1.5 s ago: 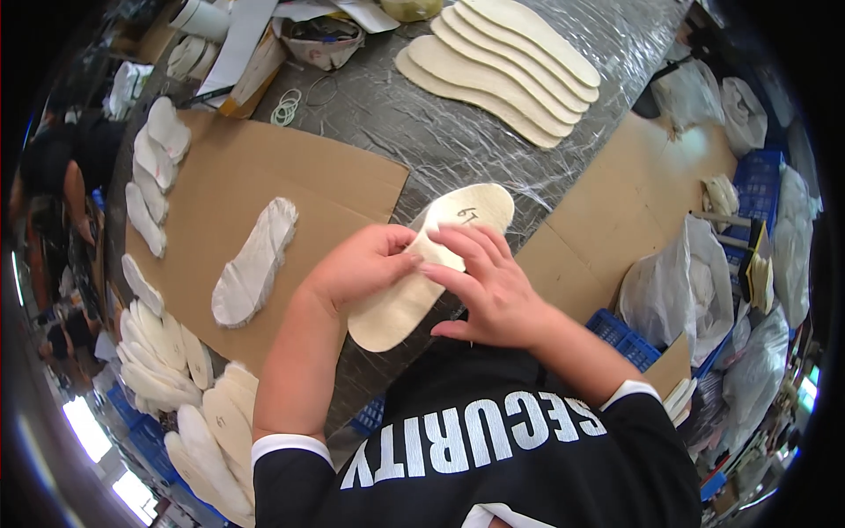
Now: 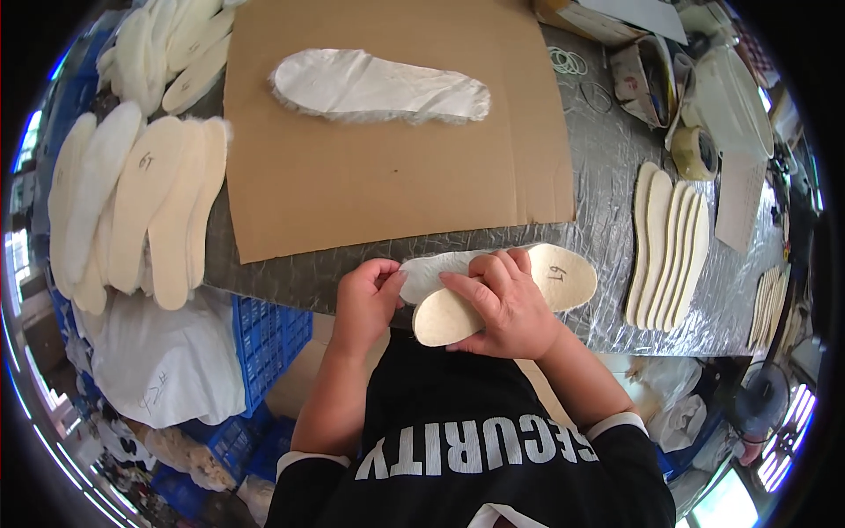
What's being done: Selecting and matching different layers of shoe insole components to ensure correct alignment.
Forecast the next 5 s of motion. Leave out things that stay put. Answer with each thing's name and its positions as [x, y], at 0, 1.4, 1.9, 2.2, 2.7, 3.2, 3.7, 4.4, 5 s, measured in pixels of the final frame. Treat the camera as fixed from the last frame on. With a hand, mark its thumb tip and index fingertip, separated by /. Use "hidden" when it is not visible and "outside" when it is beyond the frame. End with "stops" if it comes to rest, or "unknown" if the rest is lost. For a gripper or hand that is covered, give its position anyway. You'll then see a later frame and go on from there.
cream felt insole with white fleece layer: [502, 288] [475, 273] [470, 273] [468, 273] [469, 272] [471, 272] [470, 274] stops
left hand: [404, 272]/[400, 271] [395, 276]/[399, 280] [396, 279]/[399, 284] [396, 278]/[404, 276] [398, 278]/[407, 277] [401, 279]/[409, 277] [403, 290]/[409, 288] [394, 285]/[400, 282] [414, 304]/[403, 276]
right hand: [456, 344]/[445, 280] [449, 313]/[441, 248] [449, 311]/[440, 245] [447, 312]/[439, 244] [447, 313]/[439, 246] [448, 313]/[438, 247] [445, 310]/[432, 249] [432, 311]/[421, 274] [431, 314]/[418, 279]

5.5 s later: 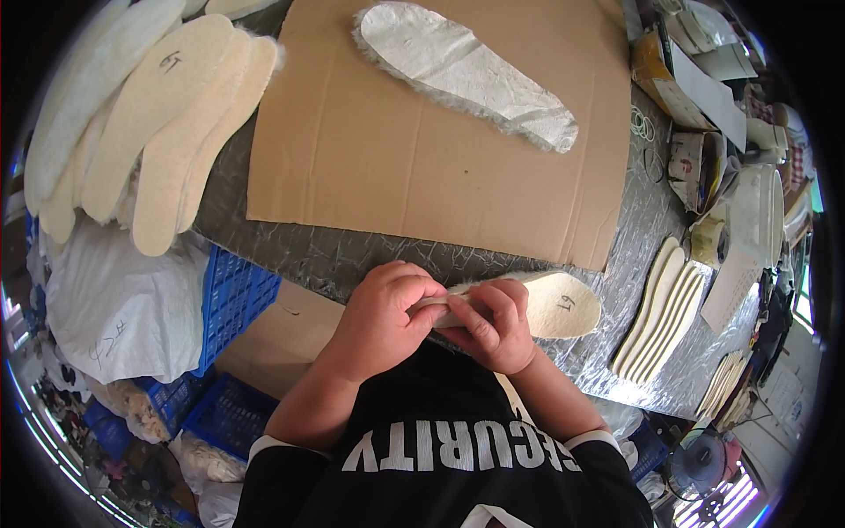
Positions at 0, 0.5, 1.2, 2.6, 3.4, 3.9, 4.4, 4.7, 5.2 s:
cream felt insole with white fleece layer: [504, 301] [501, 305] [497, 311] [508, 324] [505, 324] [540, 313] [531, 327] [546, 331] [527, 320]
left hand: [435, 306]/[436, 295] [428, 314]/[428, 309] [426, 323]/[425, 313] [470, 343]/[486, 315] [481, 354]/[499, 334] [501, 358]/[493, 345] [530, 353]/[521, 353] [538, 355]/[525, 355] [527, 308]/[520, 315]
right hand: [446, 327]/[447, 300] [467, 331]/[476, 270] [461, 330]/[470, 312] [498, 345]/[516, 324] [522, 359]/[539, 354] [540, 342]/[568, 335] [505, 379]/[528, 335] [505, 383]/[545, 342] [538, 320]/[537, 300]

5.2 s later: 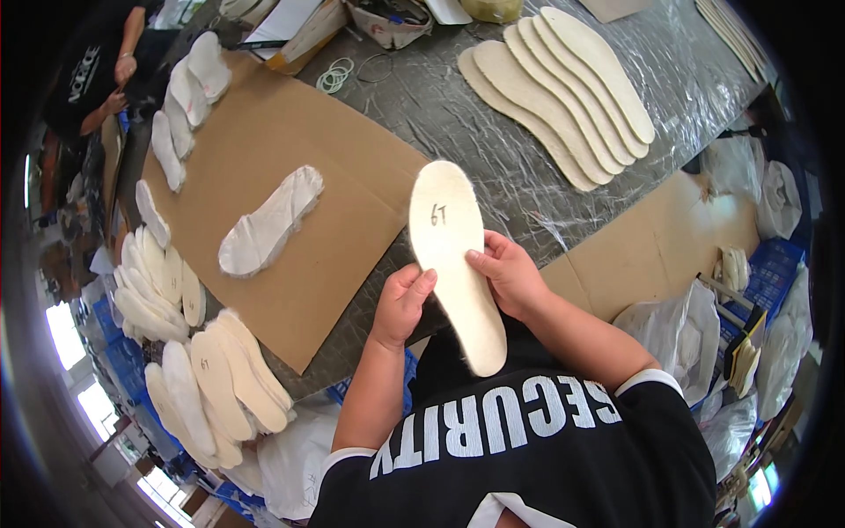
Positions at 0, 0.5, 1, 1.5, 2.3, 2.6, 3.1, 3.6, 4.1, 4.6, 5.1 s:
cream felt insole with white fleece layer: [456, 264] [425, 240] [448, 279] [455, 277] [454, 275] [456, 275] [483, 316] [471, 324] [478, 333] [470, 314] [473, 308]
left hand: [425, 270]/[438, 272] [393, 252]/[404, 248] [438, 282]/[436, 274] [447, 288]/[438, 287] [446, 284]/[435, 276] [447, 290]/[439, 279] [468, 329]/[473, 319] [464, 344]/[470, 339] [472, 353]/[485, 343] [468, 344]/[472, 335] [414, 303]/[414, 291]
right hand: [467, 251]/[464, 234] [451, 278]/[451, 235] [452, 289]/[454, 283] [459, 270]/[462, 282] [453, 266]/[461, 260] [450, 266]/[445, 249] [448, 294]/[455, 297] [451, 303]/[454, 312] [455, 324]/[448, 312] [460, 296]/[449, 288] [473, 301]/[448, 290]

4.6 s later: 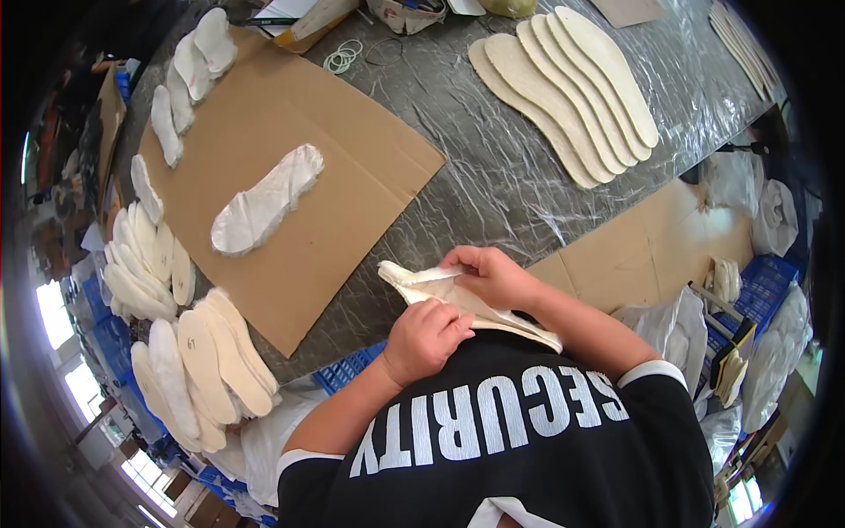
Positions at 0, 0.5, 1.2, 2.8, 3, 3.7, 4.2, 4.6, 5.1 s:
cream felt insole with white fleece layer: [465, 302] [469, 296] [454, 292] [449, 300] [444, 302] [397, 249] [422, 286] [432, 300] [429, 305]
left hand: [462, 332]/[466, 323] [409, 288]/[409, 276] [433, 294]/[430, 284] [407, 283]/[399, 279] [393, 286]/[385, 283] [452, 340]/[438, 309] [444, 317]/[450, 303] [447, 329]/[455, 316] [455, 342]/[454, 335]
right hand: [455, 283]/[444, 275] [468, 289]/[443, 277] [440, 282]/[438, 277] [431, 284]/[432, 276] [432, 306]/[435, 285] [450, 325]/[413, 238] [497, 336]/[428, 279] [474, 313]/[441, 297] [468, 336]/[459, 328]

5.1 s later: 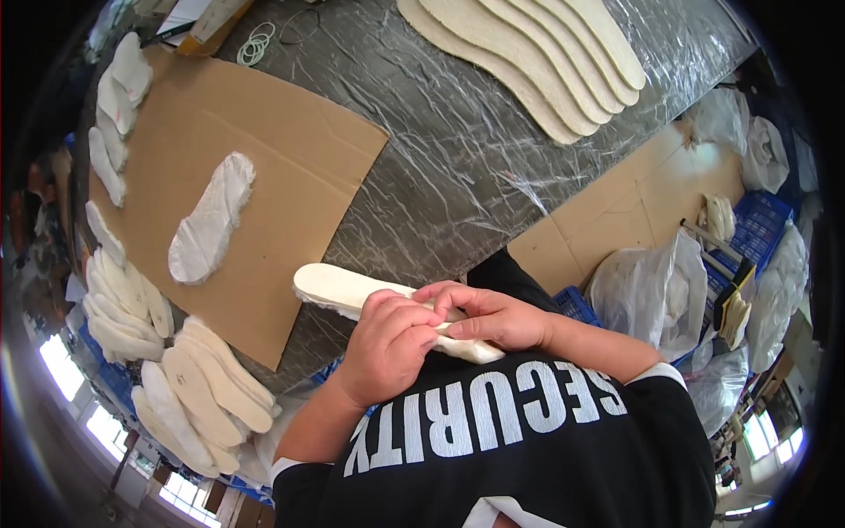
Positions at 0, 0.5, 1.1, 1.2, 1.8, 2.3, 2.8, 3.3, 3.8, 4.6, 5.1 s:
cream felt insole with white fleece layer: [399, 306] [400, 305] [401, 318] [402, 317] [405, 318] [400, 305] [411, 318] [414, 325] [410, 326] stops
left hand: [433, 342]/[430, 338] [430, 332]/[423, 332] [438, 343]/[441, 341] [440, 344]/[443, 342] [453, 359]/[427, 342] [430, 343]/[410, 331] [431, 335]/[423, 331] [430, 332]/[420, 332] [436, 340]/[433, 341] [430, 347]/[422, 339] [433, 335]/[427, 335]
right hand: [447, 334]/[436, 324] [469, 366]/[461, 318] [471, 349]/[461, 320] [472, 349]/[460, 321] [483, 330]/[477, 321] [488, 324]/[479, 310] [490, 321]/[486, 306] [497, 324]/[481, 320] [482, 337]/[473, 321] [479, 326]/[463, 318] [478, 328]/[457, 317]

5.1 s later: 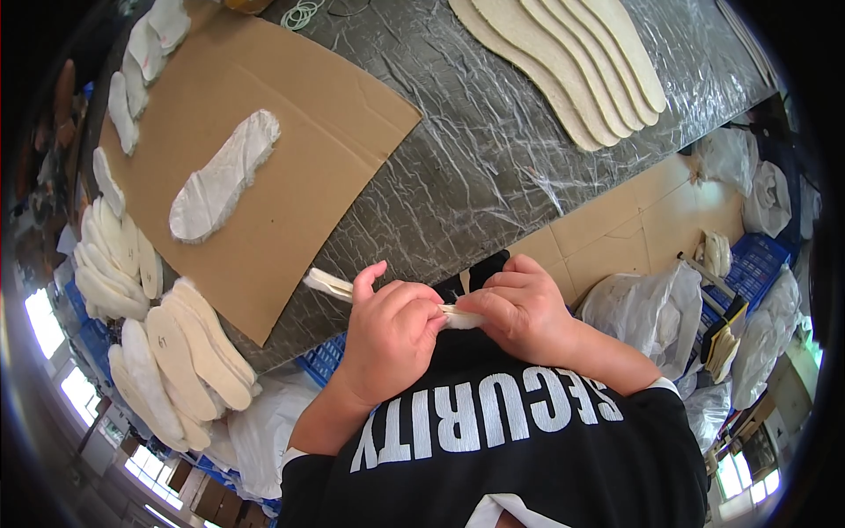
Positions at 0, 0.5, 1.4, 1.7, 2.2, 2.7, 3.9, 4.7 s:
cream felt insole with white fleece layer: [412, 309] [400, 295] [412, 303] [414, 300] [418, 303] [436, 297] [439, 319] [434, 307]
left hand: [438, 321]/[434, 319] [440, 308]/[444, 307] [437, 312]/[435, 314] [438, 315]/[433, 311] [441, 314]/[437, 304] [410, 311]/[399, 272] [426, 311]/[421, 316] [387, 305]/[371, 279]
right hand: [483, 321]/[465, 304] [470, 300]/[472, 289] [463, 314]/[462, 303] [469, 315]/[467, 303] [474, 314]/[473, 304] [478, 299]/[477, 291] [470, 318]/[457, 308] [461, 314]/[451, 302]

